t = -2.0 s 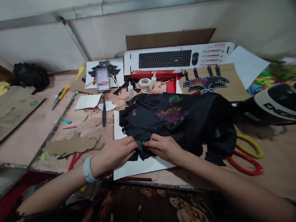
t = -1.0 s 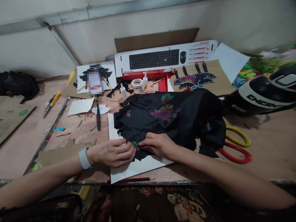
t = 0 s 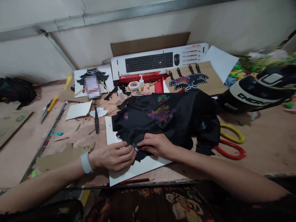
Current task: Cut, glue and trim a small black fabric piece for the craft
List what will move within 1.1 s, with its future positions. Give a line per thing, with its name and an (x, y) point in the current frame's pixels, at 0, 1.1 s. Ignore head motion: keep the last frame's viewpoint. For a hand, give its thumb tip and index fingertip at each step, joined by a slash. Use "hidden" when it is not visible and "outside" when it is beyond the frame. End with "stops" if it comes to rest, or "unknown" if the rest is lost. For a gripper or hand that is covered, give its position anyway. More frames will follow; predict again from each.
tiny dark fabric cutout: (136, 147) (143, 142)
right hand: (141, 149)/(138, 146) (143, 142)/(145, 143)

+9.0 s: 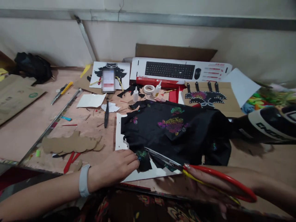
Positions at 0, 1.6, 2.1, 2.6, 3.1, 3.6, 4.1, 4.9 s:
large black embroidered fabric: (175, 133) (173, 127) (172, 125) (172, 126) (173, 126) (175, 139) (175, 139) (255, 110)
red and yellow scissors: hidden hidden (163, 146) (162, 148) (161, 151) (164, 139) (184, 125) outside
black fabric patch with green motif: hidden hidden hidden hidden hidden (119, 158) (121, 147) (134, 145)
left hand: (134, 164)/(139, 164) (136, 177)/(137, 175) (132, 177)/(137, 173) (133, 176)/(136, 175) (133, 180)/(136, 178) (106, 161)/(114, 159) (110, 147)/(116, 146) (122, 144)/(129, 142)

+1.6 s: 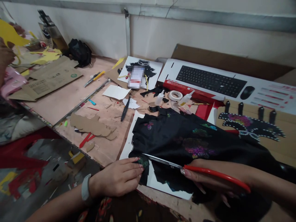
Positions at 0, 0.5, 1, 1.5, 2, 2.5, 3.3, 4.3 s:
large black embroidered fabric: (197, 148) (197, 146) (196, 146) (197, 147) (196, 162) (196, 162) outside (282, 155)
red and yellow scissors: hidden (181, 165) (177, 166) (174, 168) (179, 156) (211, 149) outside (226, 177)
black fabric patch with green motif: hidden hidden hidden hidden (131, 158) (136, 148) (147, 150) (153, 146)
left hand: (139, 181)/(140, 180) (137, 180)/(141, 178) (137, 179)/(140, 179) (136, 183)/(139, 183) (118, 154)/(127, 157) (125, 143)/(132, 145) (136, 144)/(143, 145) (155, 142)/(150, 136)

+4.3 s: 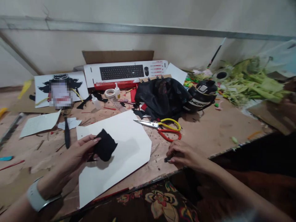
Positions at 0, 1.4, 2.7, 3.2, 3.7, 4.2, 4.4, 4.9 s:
large white cardboard sheet: (116, 154) (116, 152) (95, 142) (144, 40) (141, 61) (139, 76) stops
black fabric patch with green motif: (105, 145) (99, 121) hidden (96, 106) (122, 137) (116, 136) (113, 130) (124, 136)
tiny dark fabric cutout: (167, 159) (126, 136) (137, 120) (169, 40) (145, 85) (123, 127) (126, 136) (124, 139)
left hand: (102, 140)/(100, 138) (93, 119)/(92, 115) unknown
right hand: (169, 160)/(169, 158) (124, 132)/(126, 128) (137, 119)/(139, 121) (169, 37)/(172, 43) unknown

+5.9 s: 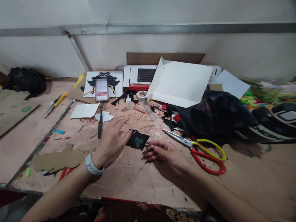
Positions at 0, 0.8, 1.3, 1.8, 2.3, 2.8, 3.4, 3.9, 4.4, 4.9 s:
tiny dark fabric cutout: (146, 155) (149, 151) (149, 151) (148, 153) (148, 152) (148, 167) stops
small glue bottle with yellow label: hidden hidden hidden hidden (150, 97) (148, 104) (140, 95) hidden hidden (127, 100)
small white glue bottle: (129, 102) (129, 102) (129, 102) (129, 102) (129, 102) (129, 102) (129, 102) (114, 100) stops
left hand: (133, 133)/(132, 121) (148, 151)/(147, 158) (149, 151)/(145, 154) (149, 152)/(145, 154) (149, 152)/(145, 155) (146, 166)/(146, 168) (147, 170)/(147, 168) (148, 171)/(145, 167) (147, 171)/(145, 167) (147, 172)/(146, 165)
right hand: (151, 146)/(147, 144) (152, 148)/(150, 145) (152, 148)/(151, 144) (155, 133)/(155, 132) (146, 95)/(151, 93) (149, 97)/(146, 97) (137, 98)/(138, 96) (112, 103)/(113, 101) (114, 98)/(116, 86) (124, 103)/(127, 102)

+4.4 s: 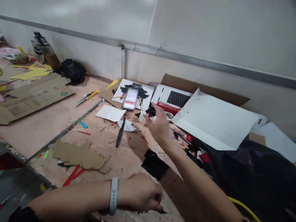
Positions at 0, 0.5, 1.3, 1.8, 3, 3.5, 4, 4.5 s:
small glue bottle with yellow label: hidden (154, 118) outside (162, 197) (167, 187) (168, 184) (167, 181) (168, 183)
left hand: (163, 214)/(158, 206) (163, 216)/(160, 204) outside (172, 201)/(169, 198) (166, 198)/(171, 183) (163, 187)/(163, 174) (165, 185)/(161, 173) (167, 185)/(161, 173)
right hand: (147, 115)/(152, 103) (150, 120)/(152, 119) outside (163, 204)/(159, 194) (178, 179)/(168, 184) (184, 173)/(167, 187) (178, 175)/(168, 183) (176, 174)/(167, 182)

